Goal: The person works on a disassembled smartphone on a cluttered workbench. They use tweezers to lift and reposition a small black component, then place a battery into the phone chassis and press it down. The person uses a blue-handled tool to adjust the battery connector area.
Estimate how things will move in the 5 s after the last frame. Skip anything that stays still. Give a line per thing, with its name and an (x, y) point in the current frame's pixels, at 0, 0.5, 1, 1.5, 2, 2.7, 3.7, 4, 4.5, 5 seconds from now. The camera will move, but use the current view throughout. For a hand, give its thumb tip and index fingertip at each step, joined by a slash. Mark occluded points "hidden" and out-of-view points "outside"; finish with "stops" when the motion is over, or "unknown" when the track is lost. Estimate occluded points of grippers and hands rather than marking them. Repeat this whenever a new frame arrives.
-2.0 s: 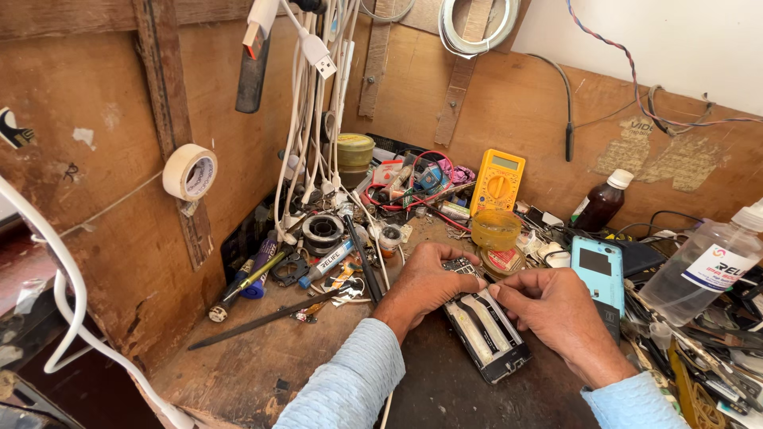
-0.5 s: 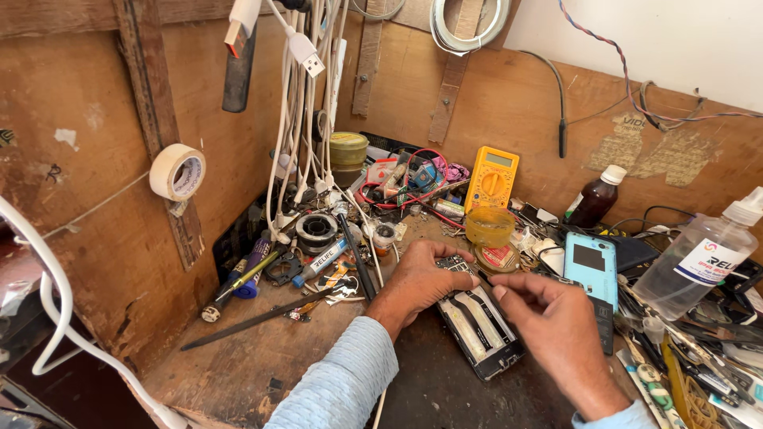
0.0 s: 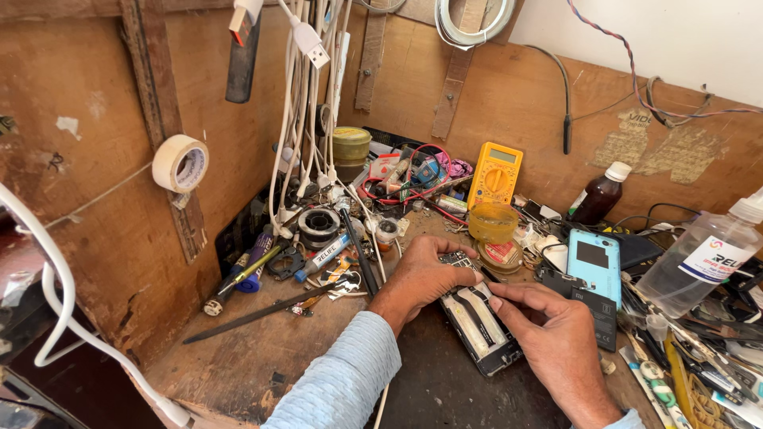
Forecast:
right hand: (496, 304)/(494, 289) (495, 302)/(492, 289) (493, 280)/(489, 287) (492, 282)/(489, 289) (493, 283)/(489, 288) (492, 283)/(489, 288) (495, 287)/(491, 291) (495, 288)/(492, 292) (498, 297)/(497, 304) (505, 304)/(505, 315)

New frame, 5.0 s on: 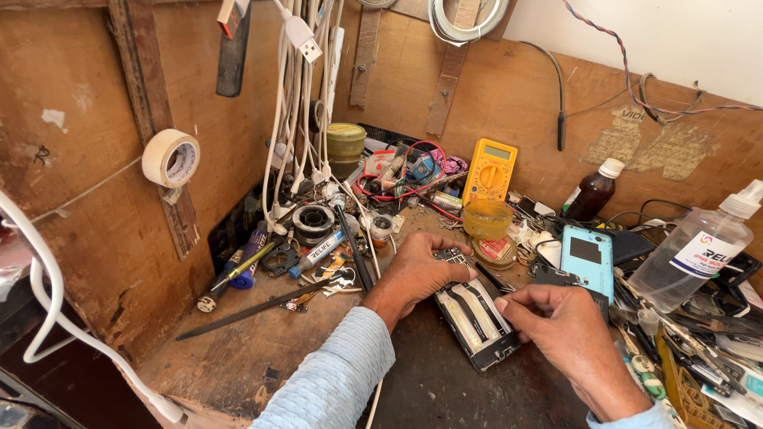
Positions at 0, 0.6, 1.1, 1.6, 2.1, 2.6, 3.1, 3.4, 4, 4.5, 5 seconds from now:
right hand: (499, 300)/(499, 310) (485, 303)/(484, 285) (490, 303)/(487, 284) (486, 305)/(482, 282) (491, 303)/(490, 290) (491, 288)/(490, 282) (488, 292)/(497, 293) (490, 289)/(501, 295) (490, 289)/(500, 299) (491, 289)/(499, 300) (495, 295)/(493, 307)

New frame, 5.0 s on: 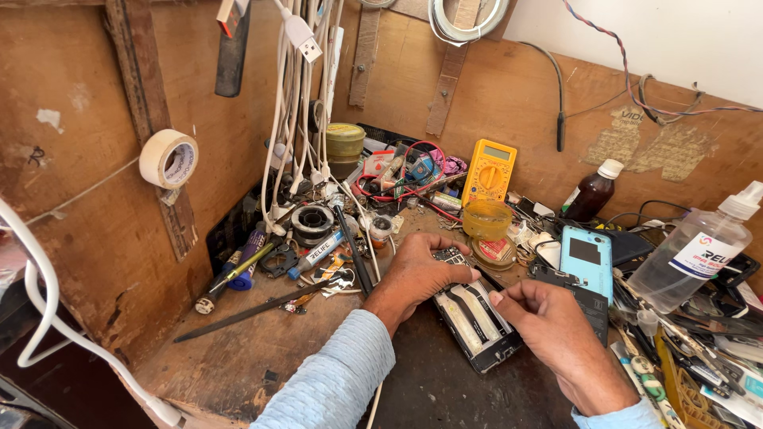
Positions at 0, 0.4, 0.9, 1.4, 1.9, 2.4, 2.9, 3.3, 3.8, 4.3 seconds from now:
right hand: (494, 296)/(492, 308) (496, 301)/(494, 313) (495, 303)/(494, 317) (501, 307)/(499, 319) (520, 323)/(517, 315) (515, 347)/(512, 319) (510, 346)/(504, 316) (510, 349)/(508, 315) (499, 355)/(503, 312) (502, 343)/(505, 312)

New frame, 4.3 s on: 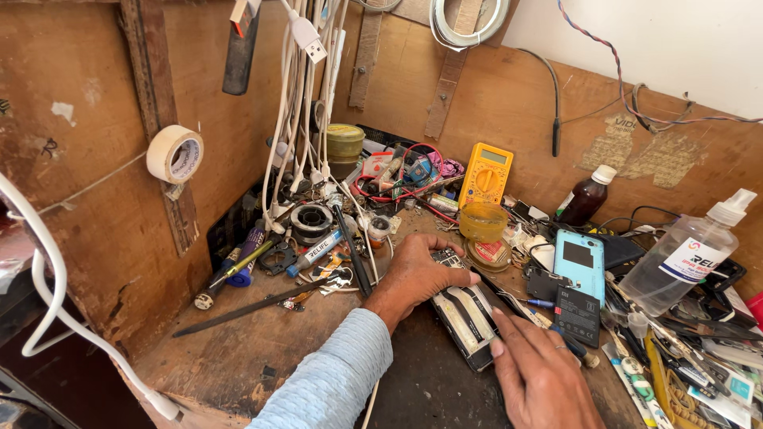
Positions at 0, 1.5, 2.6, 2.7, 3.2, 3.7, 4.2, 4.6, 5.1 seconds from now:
right hand: (496, 343)/(499, 313) (495, 309)/(493, 310) (493, 316)/(499, 296) (498, 317)/(504, 294) (502, 307)/(501, 310) (497, 300)/(496, 305) (503, 315)/(512, 301) (501, 326)/(501, 309) (497, 318)/(496, 306)

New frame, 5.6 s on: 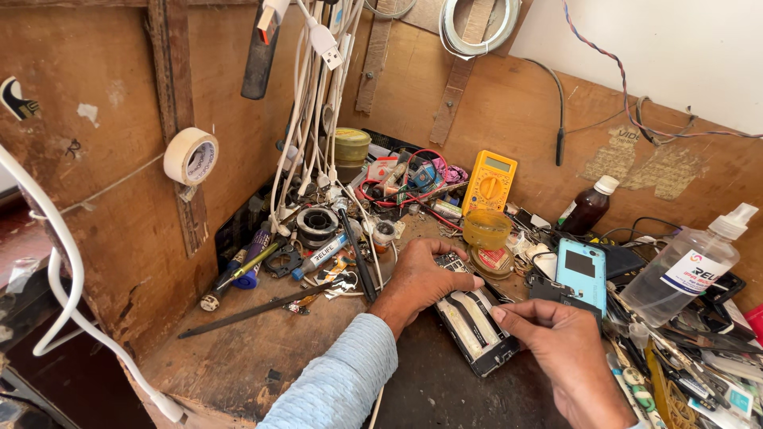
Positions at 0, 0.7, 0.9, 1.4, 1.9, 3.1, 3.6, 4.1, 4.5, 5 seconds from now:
right hand: (500, 313)/(497, 312) (495, 305)/(495, 310) (493, 302)/(494, 307) (492, 299)/(491, 307) (491, 295)/(491, 307) (488, 295)/(497, 296) (492, 295)/(495, 294) (489, 293)/(495, 291) (485, 297)/(489, 290) (488, 294)/(493, 294)

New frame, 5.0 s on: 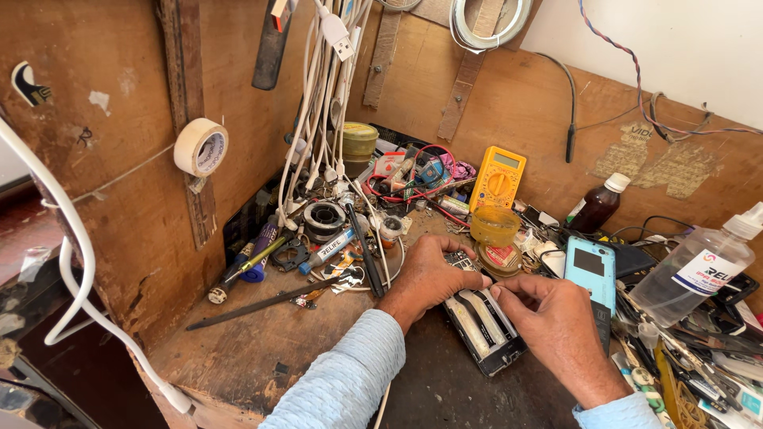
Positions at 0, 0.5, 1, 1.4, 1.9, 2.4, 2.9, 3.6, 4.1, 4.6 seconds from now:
right hand: (495, 291)/(499, 292) (498, 292)/(492, 295) (496, 290)/(491, 293) (495, 288)/(491, 292) (491, 289)/(489, 292) (493, 288)/(488, 293) (497, 294)/(493, 299) (503, 314)/(504, 323) (510, 316)/(507, 325) (506, 311)/(505, 322)

